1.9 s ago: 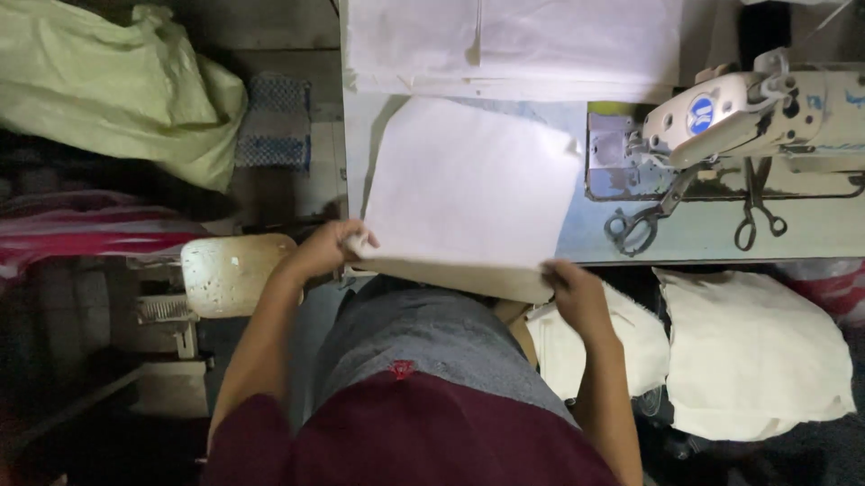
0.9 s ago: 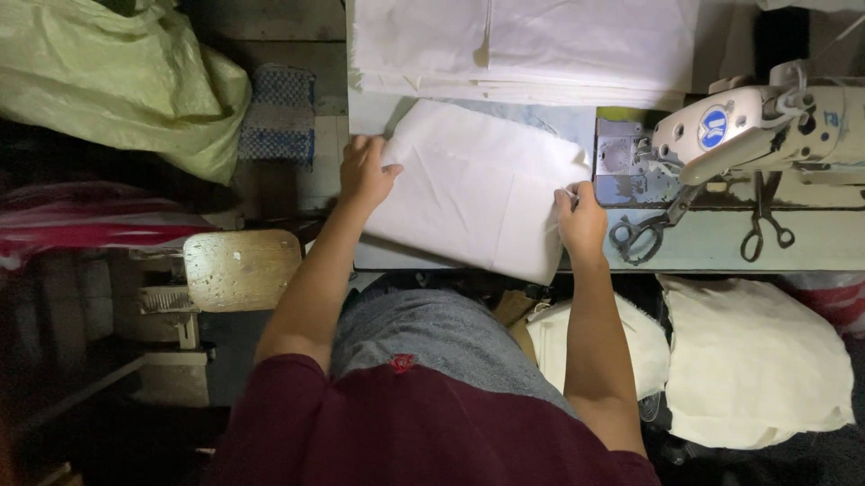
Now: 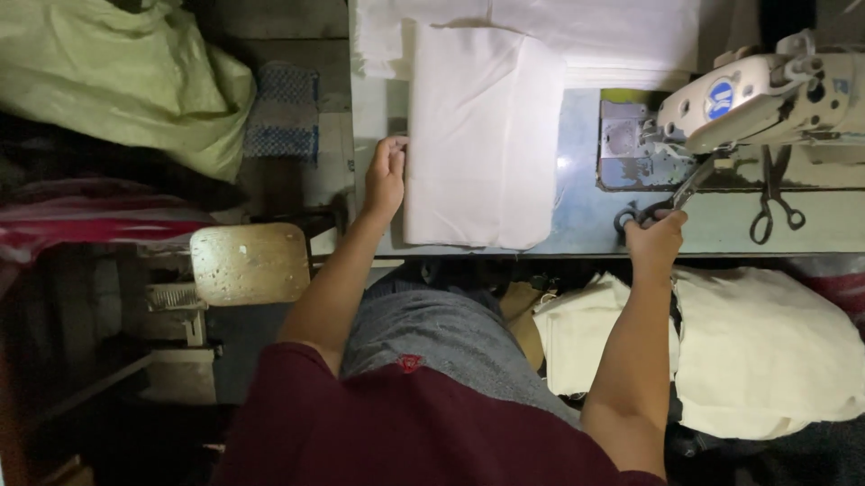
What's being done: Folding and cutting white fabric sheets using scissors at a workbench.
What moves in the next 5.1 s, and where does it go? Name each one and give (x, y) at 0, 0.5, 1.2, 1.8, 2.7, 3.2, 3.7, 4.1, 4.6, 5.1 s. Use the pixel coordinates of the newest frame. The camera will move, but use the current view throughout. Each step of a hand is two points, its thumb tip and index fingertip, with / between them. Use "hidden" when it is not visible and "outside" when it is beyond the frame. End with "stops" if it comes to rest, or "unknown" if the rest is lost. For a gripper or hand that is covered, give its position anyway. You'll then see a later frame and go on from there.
white fabric sheets: (482, 138) (486, 159) (487, 194) (487, 191) (489, 186) (492, 164) (489, 172) (492, 176) (493, 181) (495, 184)
large black-handled tailor's shears: (668, 205) (637, 240) (531, 248) (517, 196) (554, 191) (584, 250) (563, 308) (525, 327) (522, 310) (522, 311)
left hand: (400, 153)/(404, 140) (419, 189)/(407, 154) (475, 203)/(478, 166) (475, 204)/(480, 165) (476, 195)/(481, 157) (454, 138)/(465, 123) (481, 261)/(493, 250) (498, 254)/(495, 259) (514, 260)/(513, 265) (511, 263)/(506, 272)
right hand: (632, 222)/(659, 216) (613, 271)/(622, 266) (515, 297)/(531, 299) (492, 224)/(513, 240) (527, 214)/(536, 232) (550, 272)/(563, 284) (545, 344)/(539, 350) (519, 376)/(518, 355) (503, 349)/(518, 351) (507, 362)/(522, 368)

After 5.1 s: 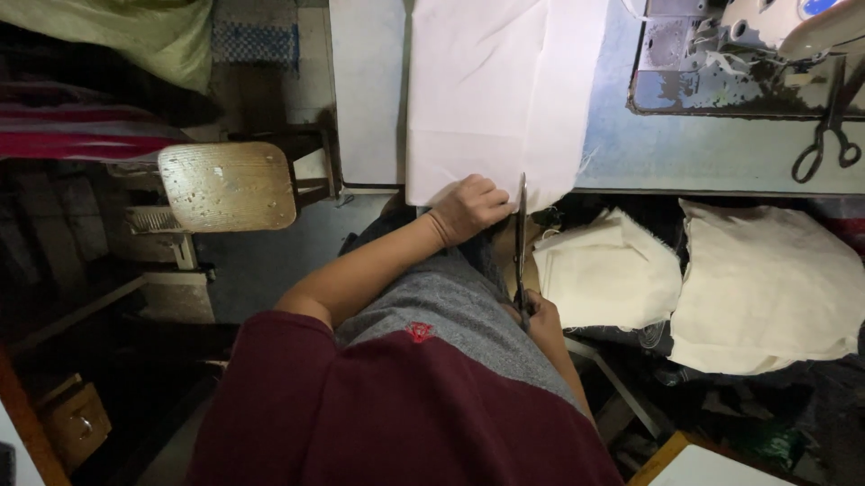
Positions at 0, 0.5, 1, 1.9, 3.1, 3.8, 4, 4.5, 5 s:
white fabric sheets: (500, 101) (497, 104) (494, 102) (494, 100) (495, 110) (496, 68) (532, 63) (537, 61) (534, 3)
large black-handled tailor's shears: (520, 254) (517, 247) (520, 245) (515, 194) (551, 123) (594, 158) (610, 191) (617, 199) (609, 198)
white fabric offcut strip: hidden hidden hidden hidden (594, 109) (625, 166) (619, 208) hidden hidden
left hand: (512, 200)/(505, 210) (511, 219)/(503, 226) (504, 213)/(500, 221) (485, 232)/(486, 237) (471, 238)/(473, 238) (461, 131)/(472, 103) (472, 108)/(492, 91) (484, 121)/(484, 127) outside
right hand: (500, 305)/(515, 311) (488, 288)/(505, 291) (494, 294)/(510, 299) (481, 232)/(496, 246) (545, 136)/(531, 161) (565, 168)/(555, 185) (581, 192)/(565, 212) (577, 201)/(569, 220) (572, 199)/(568, 215)

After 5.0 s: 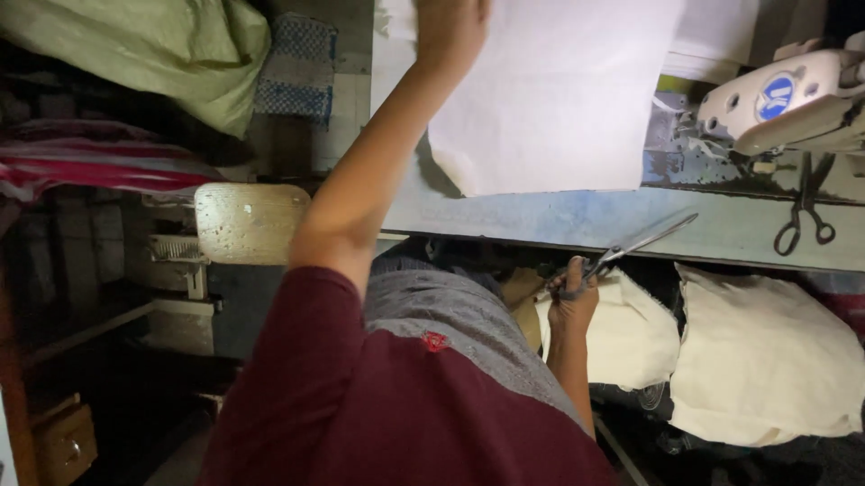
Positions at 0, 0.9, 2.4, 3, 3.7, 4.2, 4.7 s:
white fabric sheets: (547, 92) (533, 90) (529, 94) (526, 95) stops
large black-handled tailor's shears: (611, 257) (673, 191) stops
left hand: (481, 46)/(483, 23) (437, 180)/(430, 166) (432, 186)/(428, 167) (441, 155)/(433, 177) (435, 181)/(429, 190) (434, 172)/(439, 183) (441, 188)/(432, 176)
right hand: (577, 255)/(573, 270) (462, 174)/(474, 173) (467, 170)/(464, 170) (463, 176)/(460, 174) (513, 148)/(515, 150) (435, 195)/(431, 178) (531, 137)/(537, 141)

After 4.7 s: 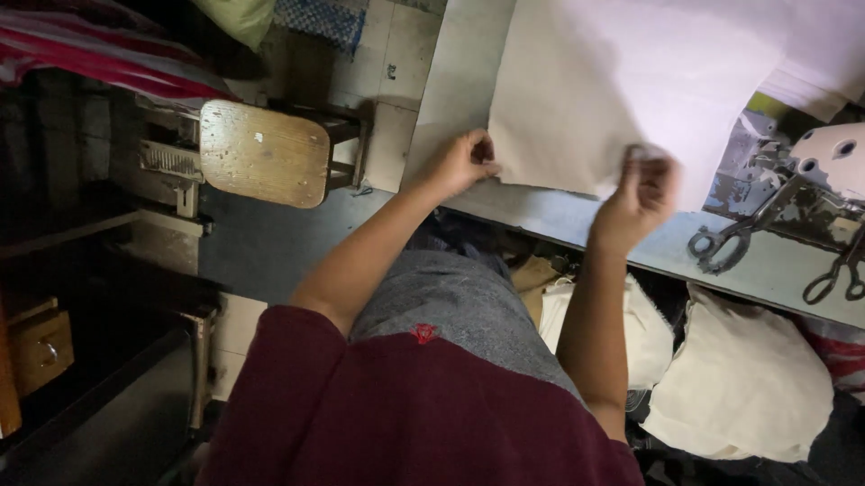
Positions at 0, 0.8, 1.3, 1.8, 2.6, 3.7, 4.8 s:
white fabric sheets: (629, 97) (630, 104) (633, 106) (635, 102) (636, 101) (632, 102) (644, 57)
left hand: (498, 173)/(491, 157) (485, 169)/(484, 140) (514, 120)/(490, 123) (498, 166)/(488, 137) (521, 173)/(514, 168) (483, 173)/(484, 157) (510, 95)/(508, 102)
right hand: (630, 147)/(638, 155) (581, 162)/(585, 170) (579, 160)/(581, 166) (581, 159)/(582, 163) (579, 157)/(581, 160) (501, 178)/(498, 170) (719, 194)/(710, 164)

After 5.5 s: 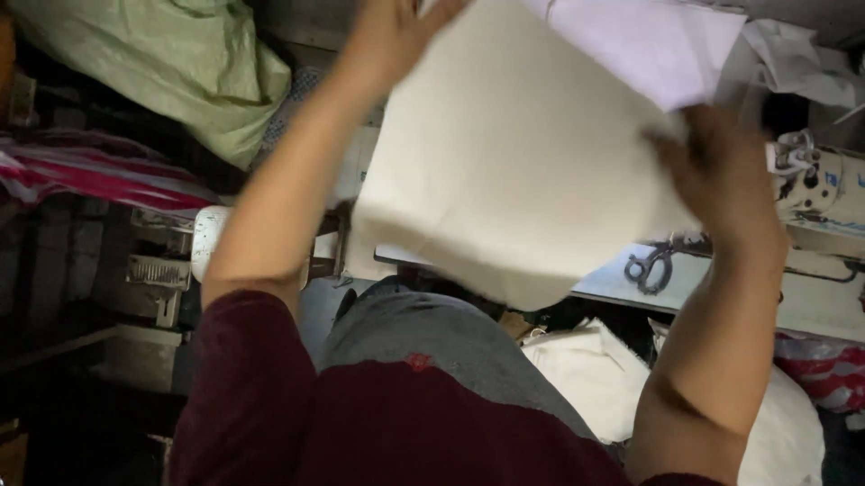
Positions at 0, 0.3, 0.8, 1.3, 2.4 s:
white fabric sheets: (520, 155) (674, 43) (534, 152) (534, 163) (533, 170)
large black-handled tailor's shears: (662, 257) (662, 257) (662, 257) (656, 264) (475, 276)
right hand: (654, 139)/(673, 125) (755, 100)/(749, 77) (614, 240)/(603, 233) (625, 278)/(644, 281) (468, 316)/(465, 303)

